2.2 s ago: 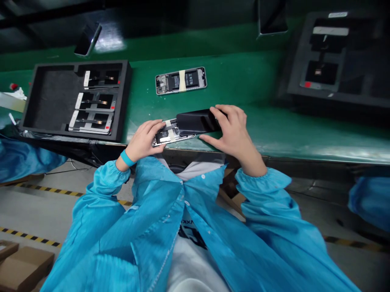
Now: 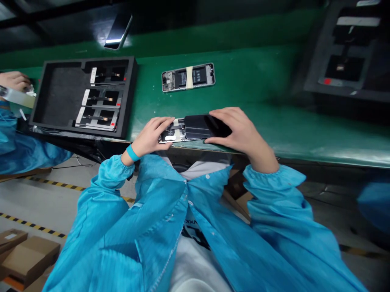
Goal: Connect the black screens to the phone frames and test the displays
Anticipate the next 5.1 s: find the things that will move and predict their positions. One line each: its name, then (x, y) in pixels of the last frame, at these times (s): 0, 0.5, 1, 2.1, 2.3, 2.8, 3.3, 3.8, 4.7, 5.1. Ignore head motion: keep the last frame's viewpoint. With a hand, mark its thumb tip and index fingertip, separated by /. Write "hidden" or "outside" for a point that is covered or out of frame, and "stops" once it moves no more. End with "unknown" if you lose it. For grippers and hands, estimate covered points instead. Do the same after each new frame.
open phone frame with taped battery: (182, 131) (180, 131) (176, 134) (178, 135) (178, 136) (176, 137) (174, 137) (168, 138) stops
black phone screen: (208, 127) (208, 127) (209, 127) (209, 128) (208, 128) (210, 127) (217, 125) stops
left hand: (170, 143)/(175, 119) (170, 143)/(172, 120) (167, 133)/(162, 132) (167, 137)/(162, 136) (168, 138)/(163, 137) (166, 135)/(166, 132) (168, 125)/(160, 118) (163, 152)/(158, 135) stops
right hand: (204, 142)/(205, 115) (204, 142)/(205, 115) (203, 142)/(206, 114) (206, 140)/(208, 116) (205, 138)/(207, 115) (208, 138)/(206, 112) (166, 130)/(164, 126) (165, 138)/(163, 138) (169, 140)/(164, 140) (169, 143)/(163, 141)

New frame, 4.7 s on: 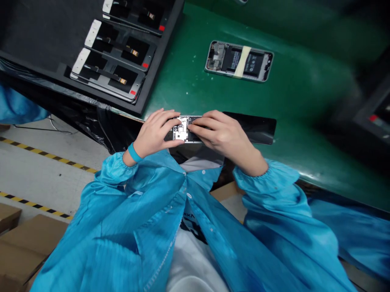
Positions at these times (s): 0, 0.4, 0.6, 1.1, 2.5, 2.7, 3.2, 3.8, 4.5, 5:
open phone frame with taped battery: (192, 130) (192, 130) (191, 130) (191, 130) (191, 130) (192, 130) (192, 129) (194, 129) (209, 129) (211, 129)
left hand: (184, 142)/(181, 123) (184, 142)/(181, 124) (184, 142)/(181, 123) (184, 142)/(182, 124) (184, 139)/(183, 125) (182, 139)/(187, 126) (179, 138)/(189, 128) (187, 148)/(187, 114) (191, 141)/(206, 115) (194, 141)/(207, 112)
right hand: (194, 131)/(186, 129) (194, 135)/(185, 130) (196, 134)/(184, 130) (198, 133)/(187, 129) (195, 132)/(190, 129) (194, 132)/(191, 129) (193, 133)/(186, 129) (189, 136)/(185, 129) (246, 146)/(276, 114) (242, 147)/(263, 108)

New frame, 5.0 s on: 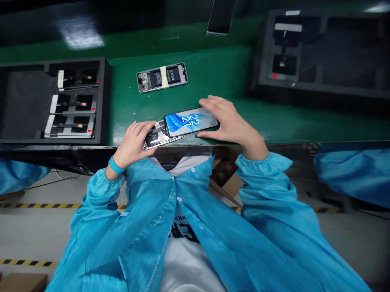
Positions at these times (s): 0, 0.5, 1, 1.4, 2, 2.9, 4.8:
black phone screen: (191, 122) (192, 121) (192, 121) (192, 121) (192, 120) (178, 109) (71, 80)
left hand: (157, 148)/(156, 123) (171, 144)/(171, 114) (157, 144)/(161, 121) (156, 145)/(162, 122) (153, 146)/(154, 126) (155, 118)/(158, 90) (81, 115)/(63, 76)
right hand: (195, 139)/(194, 105) (212, 136)/(222, 101) (210, 137)/(220, 98) (211, 137)/(219, 99) (201, 138)/(198, 101) (173, 111)/(169, 119) unknown

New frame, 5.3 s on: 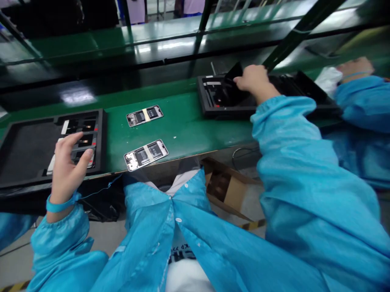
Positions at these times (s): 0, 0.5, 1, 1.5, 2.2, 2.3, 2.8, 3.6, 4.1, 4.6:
black phone screen: (233, 84) (152, 161) (156, 159) (159, 145) (171, 142) (171, 142) (171, 142) (171, 142) (171, 142) (167, 143)
left hand: (94, 151)/(83, 131) (155, 148)/(164, 146) (148, 145)/(150, 141) (139, 147)/(137, 148) (136, 165)/(135, 156) (136, 165)/(137, 156) (138, 167)/(141, 157) (135, 165)/(139, 156) (136, 167)/(140, 157) (147, 166)/(148, 146)
right hand: (230, 76)/(248, 82) (151, 156)/(150, 157) (160, 151)/(161, 150) (150, 144)/(149, 137) (143, 157)/(142, 157) (143, 157)/(142, 157) (142, 159)/(140, 158) (143, 159)/(140, 158) (143, 159)/(139, 155) (170, 154)/(161, 135)

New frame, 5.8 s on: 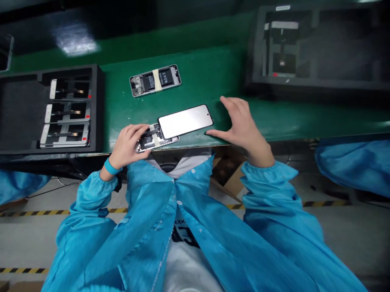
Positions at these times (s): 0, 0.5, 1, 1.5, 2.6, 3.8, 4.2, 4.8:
black phone screen: (185, 122) (185, 122) (185, 122) (185, 122) (134, 108) (68, 88) stops
left hand: (150, 150)/(150, 127) (150, 149)/(150, 127) (150, 149)/(149, 126) (150, 151)/(148, 126) (99, 94)/(99, 86) unknown
right hand: (206, 132)/(217, 97) (206, 133)/(216, 99) (206, 133)/(215, 101) (203, 135)/(209, 101) (167, 114)/(160, 121) outside outside outside

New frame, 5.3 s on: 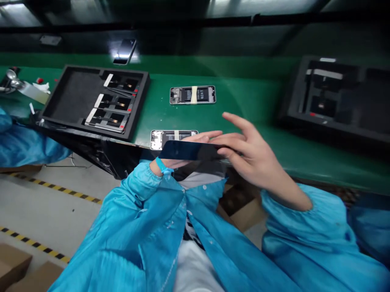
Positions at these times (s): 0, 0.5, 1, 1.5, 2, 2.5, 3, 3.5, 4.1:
black phone screen: (192, 151) (202, 151) (215, 137) (214, 140) (214, 140) (214, 140) (214, 140) (202, 139) (204, 138)
left hand: (213, 137)/(228, 136) (207, 144)/(209, 147) (167, 129)/(167, 135) (169, 131)/(169, 139) (157, 145)/(159, 136) (158, 146)/(162, 137) (159, 147)/(165, 139) (168, 152)/(178, 132) (168, 152)/(174, 128)
right hand: (216, 151)/(208, 146) (216, 145)/(214, 143) (225, 132)/(227, 133) (173, 138)/(171, 135) (171, 142)/(168, 141) (170, 143)/(166, 141) (169, 142)/(166, 142) (197, 154)/(194, 124) (203, 156)/(203, 137)

